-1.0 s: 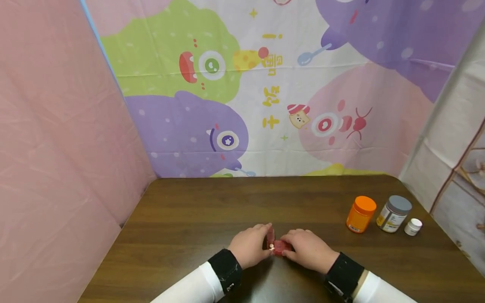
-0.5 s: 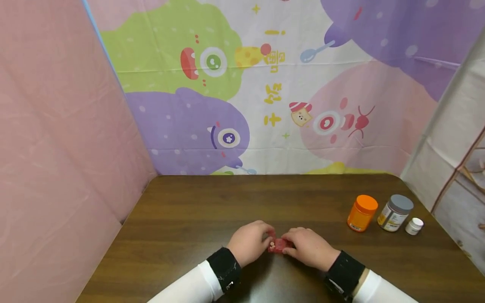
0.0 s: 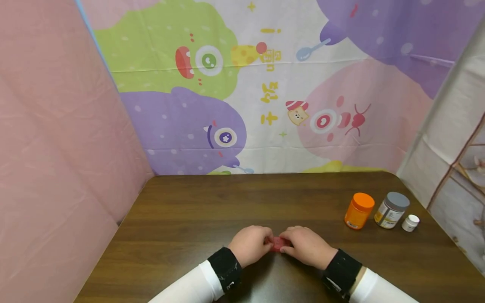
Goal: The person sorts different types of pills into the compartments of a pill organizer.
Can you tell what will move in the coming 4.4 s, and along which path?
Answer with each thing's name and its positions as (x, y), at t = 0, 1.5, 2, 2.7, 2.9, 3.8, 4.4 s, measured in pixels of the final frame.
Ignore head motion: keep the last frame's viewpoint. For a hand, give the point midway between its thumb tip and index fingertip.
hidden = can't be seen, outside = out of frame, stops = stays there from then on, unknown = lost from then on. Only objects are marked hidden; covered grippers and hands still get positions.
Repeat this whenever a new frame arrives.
left hand: (269, 239) (268, 238) (268, 240) (267, 240) (267, 240) (266, 240) (263, 231)
right hand: (275, 241) (272, 242) (272, 241) (274, 233) (275, 230) stops

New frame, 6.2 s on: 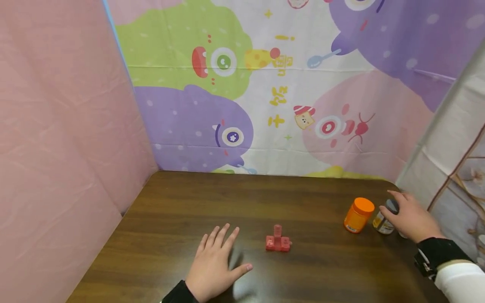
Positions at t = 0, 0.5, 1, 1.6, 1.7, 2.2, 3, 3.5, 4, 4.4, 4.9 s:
gray pill bottle with white and yellow label: (384, 221) (384, 222) (384, 240) (298, 260) (287, 261) (277, 266) (279, 263) (277, 260) (279, 266) stops
gray bottle cap with orange inside: (393, 205) (392, 207) (396, 228) (303, 247) (293, 248) (280, 251) stops
right hand: (373, 197) (374, 200) (376, 218) (288, 238) (278, 239) (266, 244) (269, 243) (270, 243) stops

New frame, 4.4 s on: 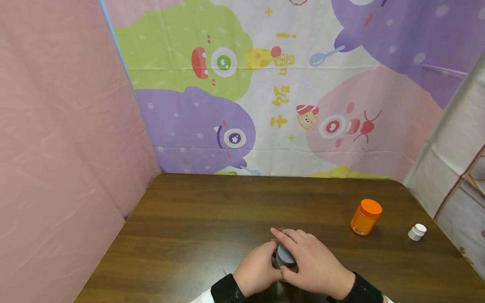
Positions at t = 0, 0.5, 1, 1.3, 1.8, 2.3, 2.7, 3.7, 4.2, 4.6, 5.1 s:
gray pill bottle with white and yellow label: (281, 267) (283, 269) (284, 271) (282, 268) (284, 268) (287, 260) (287, 261) (287, 263) (270, 239) stops
gray bottle cap with orange inside: (286, 254) (286, 254) (287, 255) (286, 254) (288, 248) (324, 252) (328, 260) (330, 264) stops
left hand: (287, 251) (286, 253) (286, 254) (287, 252) (286, 255) (286, 256) (286, 256) (287, 257) (269, 235) (268, 231) (270, 231)
right hand: (272, 242) (275, 244) (274, 248) (273, 246) (274, 241) (312, 247) (321, 260) (318, 252) (313, 238) stops

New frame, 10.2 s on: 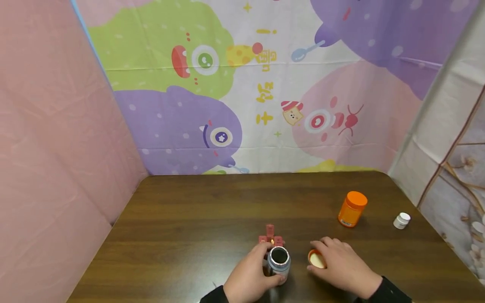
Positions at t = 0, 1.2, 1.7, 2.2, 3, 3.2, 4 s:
gray pill bottle with white and yellow label: (278, 264) (277, 266) (275, 269) (275, 271) stops
gray bottle cap with orange inside: (318, 259) (283, 246) (278, 254) stops
right hand: (303, 251) (283, 246) (277, 256) (268, 245) (266, 248) stops

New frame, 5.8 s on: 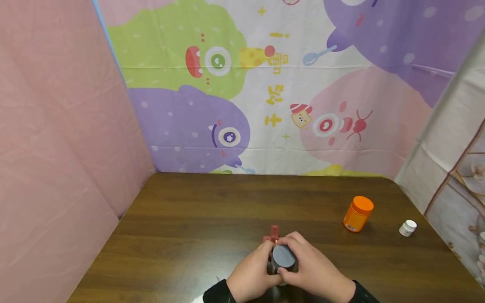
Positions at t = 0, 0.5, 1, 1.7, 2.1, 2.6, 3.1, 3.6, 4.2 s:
gray pill bottle with white and yellow label: (279, 271) (279, 272) (280, 272) (377, 244) (384, 227) stops
gray bottle cap with orange inside: (284, 257) (284, 256) (285, 256) (387, 229) (393, 213) stops
left hand: (279, 258) (281, 259) (281, 260) (246, 246) (240, 247) (238, 246) (243, 246) (261, 241) (264, 241)
right hand: (272, 251) (272, 249) (273, 250) (368, 221) (378, 206) (383, 205) (365, 219) (281, 228) (269, 229)

